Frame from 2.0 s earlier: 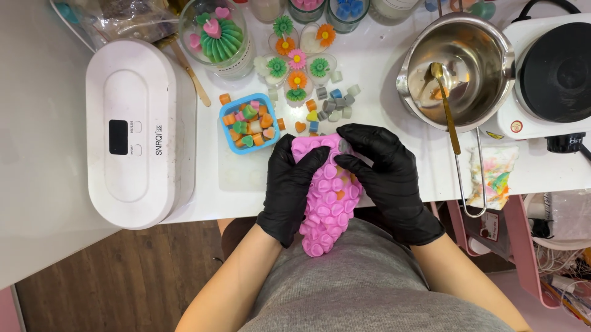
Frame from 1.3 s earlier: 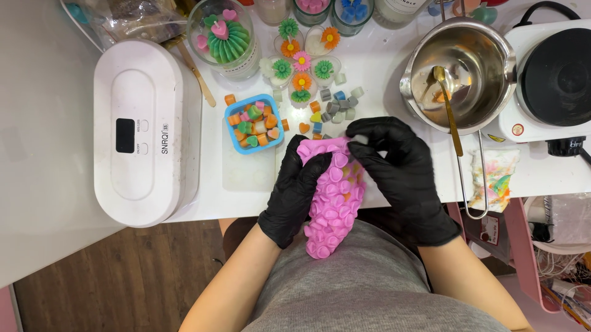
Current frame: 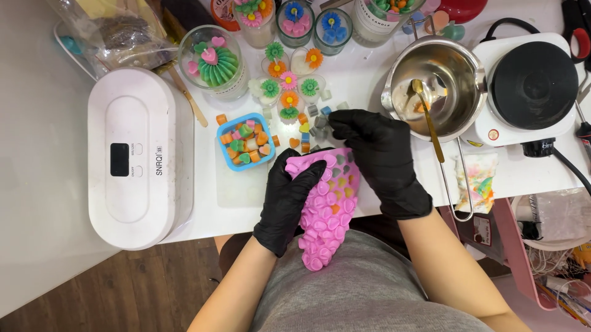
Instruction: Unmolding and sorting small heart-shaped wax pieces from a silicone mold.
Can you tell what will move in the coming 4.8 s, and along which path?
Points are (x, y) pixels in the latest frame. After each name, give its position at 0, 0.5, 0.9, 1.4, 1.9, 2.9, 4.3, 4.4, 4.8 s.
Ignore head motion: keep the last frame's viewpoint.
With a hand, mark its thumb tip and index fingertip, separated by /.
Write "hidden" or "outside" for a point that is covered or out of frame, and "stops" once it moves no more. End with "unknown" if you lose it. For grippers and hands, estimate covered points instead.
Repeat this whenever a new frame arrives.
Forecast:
pink silicone mold: (327, 207) (332, 208) (330, 205) (330, 206) (328, 208) (320, 202) (321, 198) stops
grey wax heart: hidden hidden hidden (345, 161) (338, 165) (328, 166) hidden hidden (343, 139)
left hand: (321, 167)/(319, 158) (333, 172)/(327, 163) (342, 174)/(334, 161) (329, 163)/(326, 151) (324, 163)/(323, 153) (314, 163)/(303, 162) (320, 177)/(309, 153) (318, 177)/(309, 153) (313, 172)/(305, 150)
right hand: (352, 136)/(336, 116) (376, 139)/(359, 129) (423, 101)/(430, 98) (346, 176)/(347, 144) (344, 178)/(340, 149) (325, 181)/(334, 152) (344, 136)/(342, 129) (339, 136)/(330, 129) (321, 188)/(326, 158)

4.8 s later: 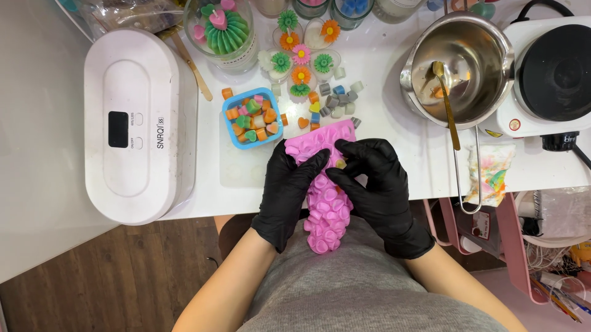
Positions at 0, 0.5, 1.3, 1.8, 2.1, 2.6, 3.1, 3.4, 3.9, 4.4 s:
yellow wax heart: (340, 163) (348, 159) (345, 112) stops
yellow wax heart: hidden hidden (348, 161) (354, 162) (413, 142) (484, 85) (495, 74) (491, 78) (423, 79) (357, 81)
left hand: (324, 157)/(316, 134) (319, 152)/(321, 133) (319, 157)/(320, 137) (312, 149)/(324, 134) (325, 156)/(323, 132) (319, 157)/(318, 139) (319, 160)/(314, 145) (318, 161)/(316, 143) (326, 159)/(321, 139) (325, 154)/(320, 133)
right hand: (330, 175)/(339, 144) (337, 171)/(343, 152) (344, 174)/(353, 146) (342, 174)/(340, 150) (404, 154)/(403, 132) (477, 97)/(482, 69) (542, 58)/(488, 62) (493, 90)/(483, 69) (394, 107)/(386, 91) (487, 60)/(484, 56)

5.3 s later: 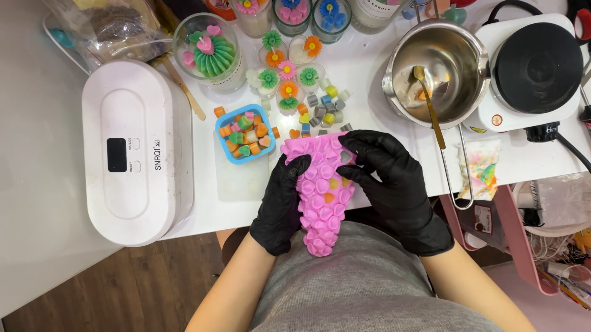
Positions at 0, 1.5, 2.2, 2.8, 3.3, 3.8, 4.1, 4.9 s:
pink silicone mold: (321, 191) (318, 186) (321, 191) (320, 185) (332, 186) (332, 189) (334, 190) (350, 198)
grey wax heart: (345, 157) (392, 134) hidden hidden hidden hidden hidden hidden
grey wax heart: hidden (334, 134) (337, 141) (337, 136) (359, 134) (356, 141) (360, 147) (366, 157)
orange wax heart: (329, 197) (323, 193) (325, 197) (325, 195) (339, 194) (337, 198) (340, 198) (350, 205)
left hand: (306, 159)/(316, 138) (297, 158)/(322, 147) (299, 158)/(328, 149) (297, 162)/(325, 142) (305, 157)/(336, 139) (318, 158)/(329, 136) (329, 153)/(333, 137) (340, 154)/(360, 148)
right hand: (341, 175)/(344, 144) (394, 144)/(398, 124) (349, 116)/(331, 114) (443, 92)/(435, 81) (363, 154)/(353, 124) (358, 160)/(350, 123) (358, 161)/(349, 130) (370, 172)/(355, 144)

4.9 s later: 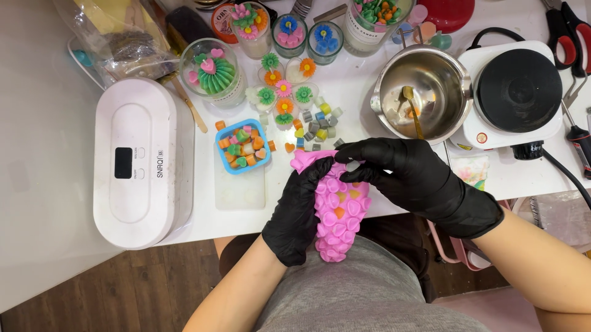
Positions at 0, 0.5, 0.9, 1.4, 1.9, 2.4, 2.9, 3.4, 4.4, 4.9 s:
pink silicone mold: (338, 205) (335, 201) (337, 197) (305, 189) (313, 193) (313, 193) (315, 189) (308, 182) (313, 193) (309, 179)
grey wax heart: (352, 166) (349, 164) (363, 139) (334, 161) hidden hidden hidden hidden hidden hidden
yellow wax heart: hidden hidden hidden (311, 167) (321, 167) (329, 169) (331, 161) (324, 157) (327, 140) hidden
yellow wax heart: (355, 194) (349, 185) (349, 185) (316, 181) (325, 179) (323, 178) (327, 172) (325, 170) (325, 182) (319, 163)
yellow wax heart: (342, 196) (340, 193) (338, 190) (306, 188) (315, 187) (314, 186) (317, 181) (314, 178) (315, 190) (315, 174)
orange wax heart: (339, 212) (340, 205) (340, 207) (310, 203) (318, 202) (316, 201) (320, 194) (317, 192) (318, 204) (320, 187)
left hand: (328, 163)/(348, 158) (323, 159)/(341, 151) (321, 160)/(335, 153) (272, 161)/(295, 148) (284, 159)/(300, 146) (286, 159)/(307, 147) (285, 155)/(301, 142) (282, 152)/(301, 141) (285, 162)/(309, 156) (295, 167)/(301, 146)
right hand: (356, 180)/(341, 154) (342, 176)/(338, 152) (370, 148)/(369, 127) (355, 177)/(351, 134) (343, 175)/(341, 166) (336, 176)/(336, 167) (336, 168)/(337, 165) (328, 171)/(331, 139) (334, 139)/(327, 127) (443, 89)/(457, 81)

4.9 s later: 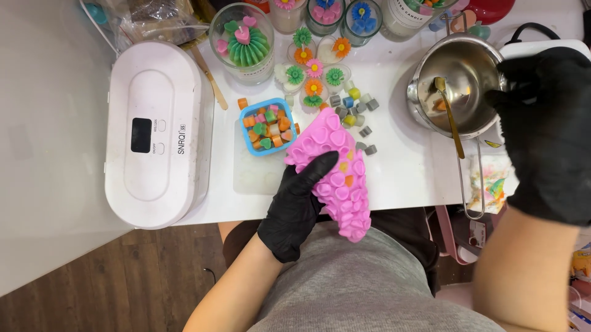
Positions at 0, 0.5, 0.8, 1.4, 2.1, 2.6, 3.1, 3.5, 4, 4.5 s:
pink silicone mold: (336, 172) (332, 166) (334, 165) (326, 167) (320, 172) (322, 166) (318, 164) (321, 162) (333, 158) (318, 151)
yellow wax heart: (349, 155) (358, 156) (358, 158) (344, 169) (342, 152) hidden hidden hidden hidden hidden
yellow wax heart: (344, 167) (347, 167) hidden hidden (328, 170) (327, 159) (349, 165) (351, 132) hidden hidden
orange wax heart: (348, 181) hidden hidden hidden (335, 182) (334, 171) (334, 168) (334, 165) (351, 159) (352, 168)
left hand: (326, 158)/(329, 135) (331, 155)/(332, 133) (328, 156)/(330, 136) (312, 151)/(327, 138) (303, 156)/(313, 139) (304, 150)/(305, 131) (312, 149)/(311, 132) (302, 145)/(304, 127) (321, 156)/(319, 122) (326, 164)/(320, 138)
right hand: (493, 90)/(510, 83) (346, 183)/(356, 137) (349, 175)/(359, 132) (339, 177)/(338, 149) (345, 159)/(336, 147) (347, 151)/(355, 121) (334, 177)/(339, 144) (367, 140)/(368, 117) (361, 175)/(368, 121) (336, 181)/(346, 142)

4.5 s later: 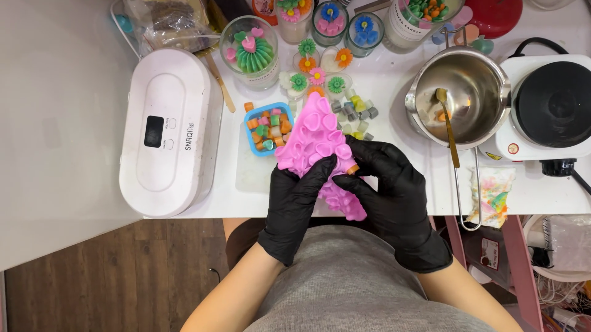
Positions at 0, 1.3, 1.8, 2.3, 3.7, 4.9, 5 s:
pink silicone mold: (320, 152) (443, 67) (464, 34) (484, 31) (540, 91) (489, 98) (492, 97)
left hand: (328, 165)/(323, 140) (456, 109)/(463, 91) (471, 74)/(469, 34) (487, 82)/(489, 44) (546, 93)/(581, 5) (445, 25)/(434, 24) (435, 27)/(432, 19)
right hand: (337, 181)/(346, 143) (456, 132)/(487, 106) (504, 101)/(542, 84) (499, 93)/(532, 67) (521, 111)/(582, 46) (539, 116)/(543, 95) (554, 109)/(554, 97)

